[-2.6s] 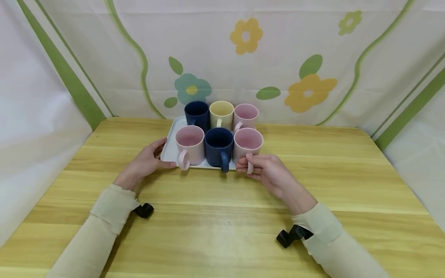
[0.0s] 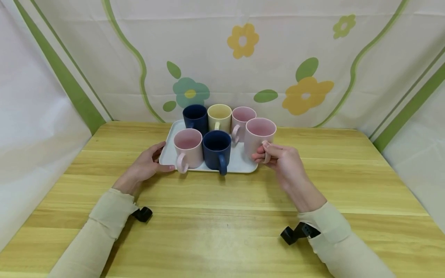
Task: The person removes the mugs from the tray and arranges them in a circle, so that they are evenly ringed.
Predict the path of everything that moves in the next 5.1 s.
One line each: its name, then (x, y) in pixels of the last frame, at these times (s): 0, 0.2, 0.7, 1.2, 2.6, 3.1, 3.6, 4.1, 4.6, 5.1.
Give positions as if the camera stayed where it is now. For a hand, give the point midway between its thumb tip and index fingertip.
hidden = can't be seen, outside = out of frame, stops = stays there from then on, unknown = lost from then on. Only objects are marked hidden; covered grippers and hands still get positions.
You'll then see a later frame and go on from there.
pink mug: (259, 138) (266, 134) (285, 130) (293, 132) (297, 130) (296, 126) stops
right hand: (260, 147) (268, 143) (285, 137) (295, 138) (299, 135) (300, 131) (300, 129) (306, 131) (262, 146) (232, 162)

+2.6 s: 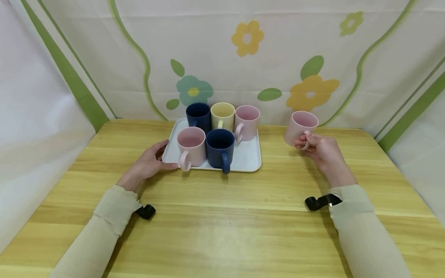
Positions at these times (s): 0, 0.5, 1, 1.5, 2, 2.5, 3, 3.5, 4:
right hand: (303, 135) (304, 130) (304, 128) (311, 130) (265, 145) (235, 160) (222, 163) (216, 161) (222, 161)

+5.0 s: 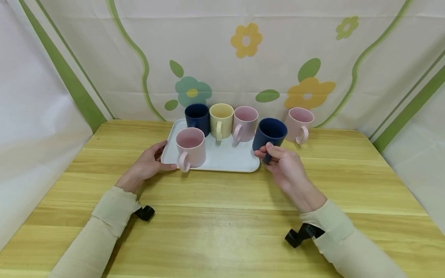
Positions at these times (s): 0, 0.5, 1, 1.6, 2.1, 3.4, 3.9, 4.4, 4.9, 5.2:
dark blue mug: (270, 137) (278, 139) (279, 140) (277, 136) (277, 133) (277, 130) stops
right hand: (265, 145) (273, 145) (273, 145) (263, 140) (261, 136) (267, 134) (271, 135) (237, 141) (212, 147) (199, 154)

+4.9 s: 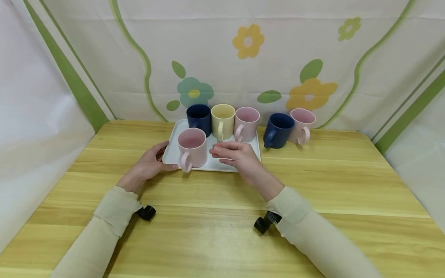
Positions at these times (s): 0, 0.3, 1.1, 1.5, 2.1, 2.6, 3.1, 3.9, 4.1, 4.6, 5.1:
pink mug: (193, 148) (193, 148) (193, 148) (192, 147) (198, 148) (204, 147) (213, 150) (238, 149) (244, 150) (263, 147) (282, 148)
right hand: (214, 148) (200, 154) (185, 162) (185, 163) (198, 158) (206, 154) (219, 157) (251, 159) (258, 160) (279, 159) (301, 160)

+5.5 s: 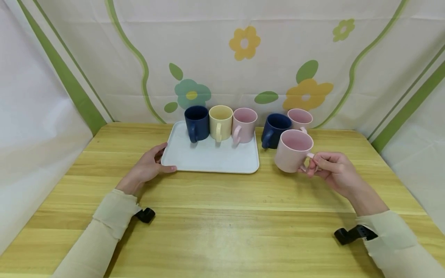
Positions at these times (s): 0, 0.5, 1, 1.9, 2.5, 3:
pink mug: (293, 151) (315, 150) (323, 149) (322, 139) stops
right hand: (315, 163) (340, 164) (347, 160) (339, 145) (336, 141) (347, 131)

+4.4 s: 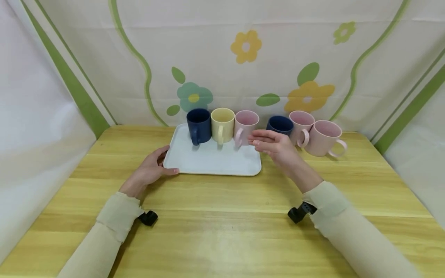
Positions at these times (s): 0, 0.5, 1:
right hand: (255, 137) (242, 139) (239, 137)

